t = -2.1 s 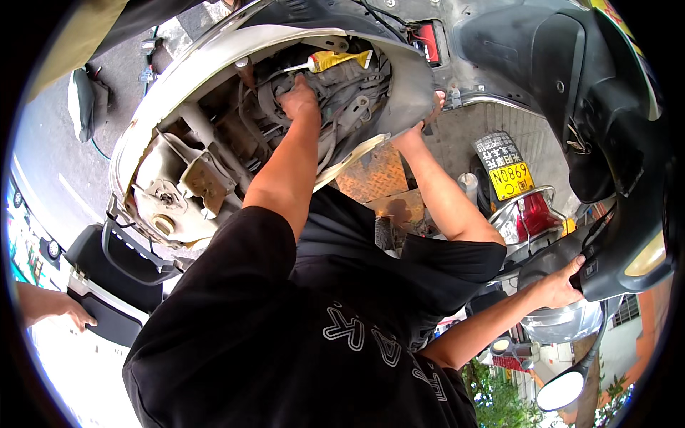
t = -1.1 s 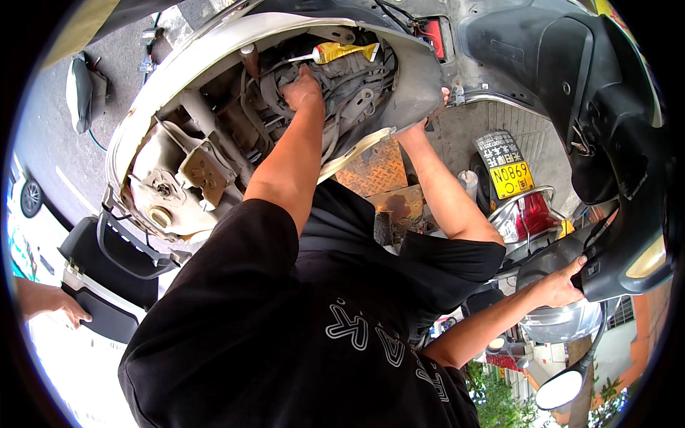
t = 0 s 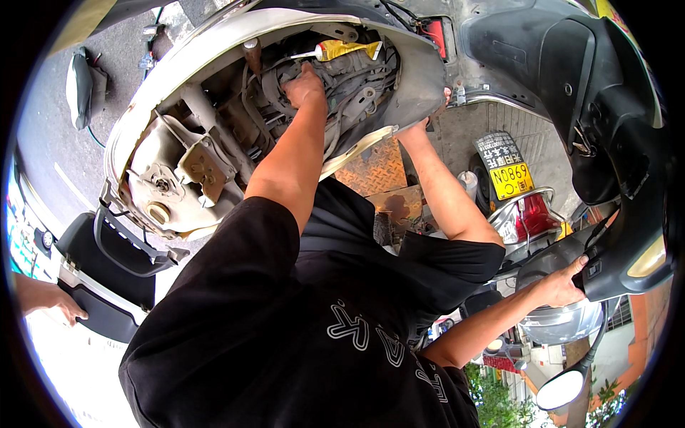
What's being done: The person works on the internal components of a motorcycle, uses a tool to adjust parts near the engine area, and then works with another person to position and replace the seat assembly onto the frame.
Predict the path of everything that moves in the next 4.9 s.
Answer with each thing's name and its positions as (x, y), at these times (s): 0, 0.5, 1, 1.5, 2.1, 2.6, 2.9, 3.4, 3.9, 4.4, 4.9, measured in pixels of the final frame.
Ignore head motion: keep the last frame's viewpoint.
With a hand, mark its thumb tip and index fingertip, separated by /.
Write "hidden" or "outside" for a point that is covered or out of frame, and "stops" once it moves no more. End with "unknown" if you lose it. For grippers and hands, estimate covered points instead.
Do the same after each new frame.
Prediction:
right hand: (584, 251)/(586, 278) (585, 252)/(587, 276) (584, 250)/(583, 280) (585, 248)/(581, 291) (586, 249)/(580, 291) (586, 249)/(584, 291) (587, 248)/(585, 290) (586, 250)/(586, 291) (585, 251)/(582, 293) (585, 251)/(581, 288) (587, 265)/(581, 288)

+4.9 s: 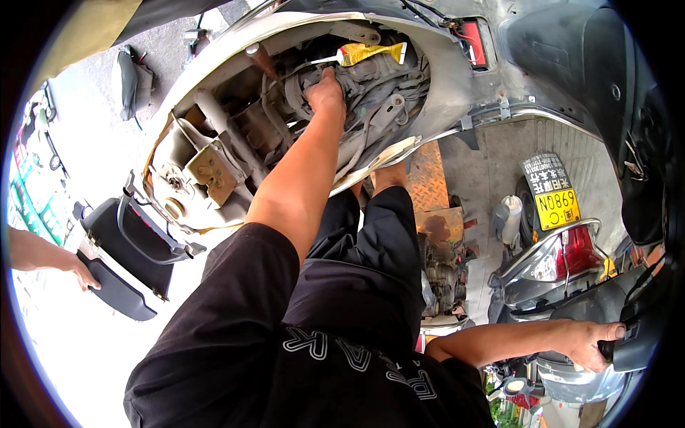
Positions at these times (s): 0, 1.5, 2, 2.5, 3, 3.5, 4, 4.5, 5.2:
brown-handled tool with metal cap: (261, 60) (261, 60) (261, 60) (260, 65) (260, 111) stops
left hand: (329, 71)/(317, 89) (261, 74)/(263, 73) (268, 58)/(276, 60) (271, 62)/(274, 63) (287, 78)/(281, 63) (280, 64)/(272, 60) (282, 60)/(273, 58) (287, 58)/(278, 52) (283, 64)/(280, 62)
right hand: (624, 324)/(610, 349) (604, 324)/(614, 332) (343, 64)/(346, 57) (327, 57)/(328, 45) (304, 66)/(301, 50) (329, 70)/(324, 52) (319, 84)/(323, 74) (328, 58)/(326, 46) (297, 73)/(294, 57)

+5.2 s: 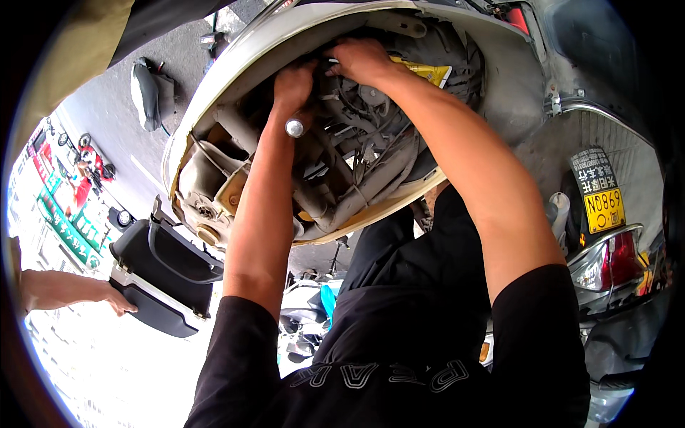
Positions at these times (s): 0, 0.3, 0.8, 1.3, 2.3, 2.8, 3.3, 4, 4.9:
left hand: (314, 64)/(310, 61) (311, 61)/(311, 61) (316, 63)/(311, 62) (332, 71)/(327, 65) (343, 65)/(336, 63) (301, 76)/(295, 69) (291, 91)/(282, 79) (293, 116)/(285, 109) (342, 69)/(342, 65)
right hand: (331, 73)/(325, 55) (333, 71)/(331, 56) (333, 71)/(325, 54) (356, 60)/(350, 44) (360, 67)/(358, 54) (359, 66)/(358, 54) (358, 66)/(353, 52) (359, 63)/(355, 49) (362, 62)/(363, 54)

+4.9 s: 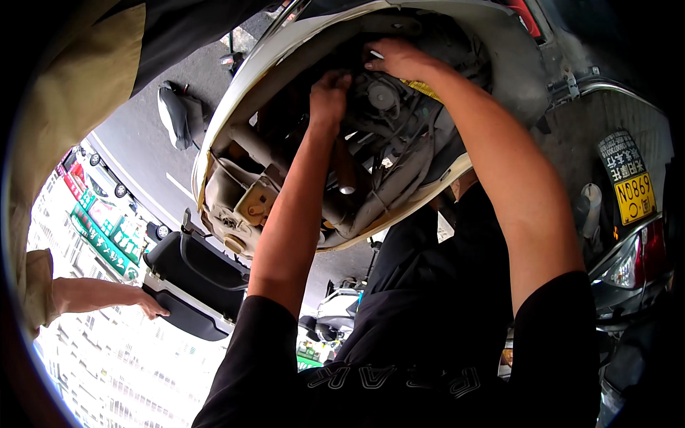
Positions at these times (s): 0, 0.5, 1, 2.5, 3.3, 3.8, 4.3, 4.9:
yellow sealant tube with white nozzle: (422, 89) (422, 89) (422, 89) (424, 64) (411, 91) (407, 110) (403, 131) (409, 142)
left hand: (349, 77)/(349, 73) (349, 75)/(349, 71) (349, 75)/(344, 75) (341, 91)/(336, 81) (334, 103)/(326, 94) (340, 124)/(336, 107) (331, 120)/(338, 115) (334, 118)/(343, 112)
right hand: (367, 67)/(368, 60) (366, 69)/(367, 60) (366, 69)/(366, 59) (418, 76)/(423, 55) (396, 80)/(410, 66) (389, 120)/(404, 98) (385, 135)/(402, 122) (381, 126)/(401, 132)

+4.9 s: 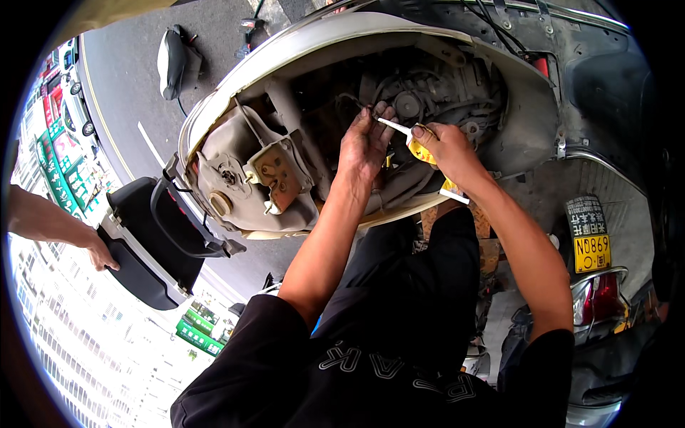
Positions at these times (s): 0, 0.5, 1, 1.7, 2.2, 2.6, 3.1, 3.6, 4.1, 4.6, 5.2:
yellow sealant tube with white nozzle: (426, 152) (420, 151) (430, 145) (475, 107) stops
left hand: (364, 109)/(372, 107) (369, 102)/(375, 99) (380, 80)/(370, 72) (389, 82)/(383, 76) (388, 81)/(383, 77) (376, 81)/(373, 76) (379, 82)/(374, 77) (388, 81)/(383, 77) stops
right hand: (413, 130)/(422, 142) (415, 124)/(412, 143) (418, 122)/(422, 137) (410, 76)/(407, 67) (410, 75)/(408, 67) (409, 74)/(408, 66) (410, 74)/(410, 69) (409, 75)/(408, 69) (408, 75)/(410, 68) (409, 75)/(412, 65) (418, 87)/(421, 71)

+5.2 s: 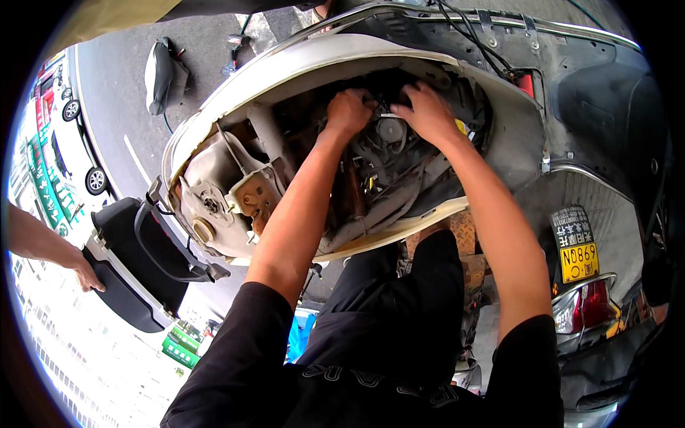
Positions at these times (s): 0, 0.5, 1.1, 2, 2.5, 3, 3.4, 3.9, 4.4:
yellow sealant tube with white nozzle: (460, 127) (448, 148) (456, 127) (461, 110) stops
left hand: (374, 103)/(370, 98) (375, 103)/(370, 98) (374, 102)/(368, 97) (332, 92)/(326, 82) (331, 97)/(327, 87) (328, 99)/(325, 94) (330, 99)/(325, 93) (336, 99)/(333, 92) (343, 91)/(335, 83)
right hand: (401, 110)/(405, 93) (408, 123)/(399, 110) (402, 122)/(395, 108) (362, 91)/(365, 75) (353, 97)/(356, 81) (354, 96)/(355, 82) (353, 97)/(355, 83) (353, 97)/(356, 83) (378, 96)/(381, 74)

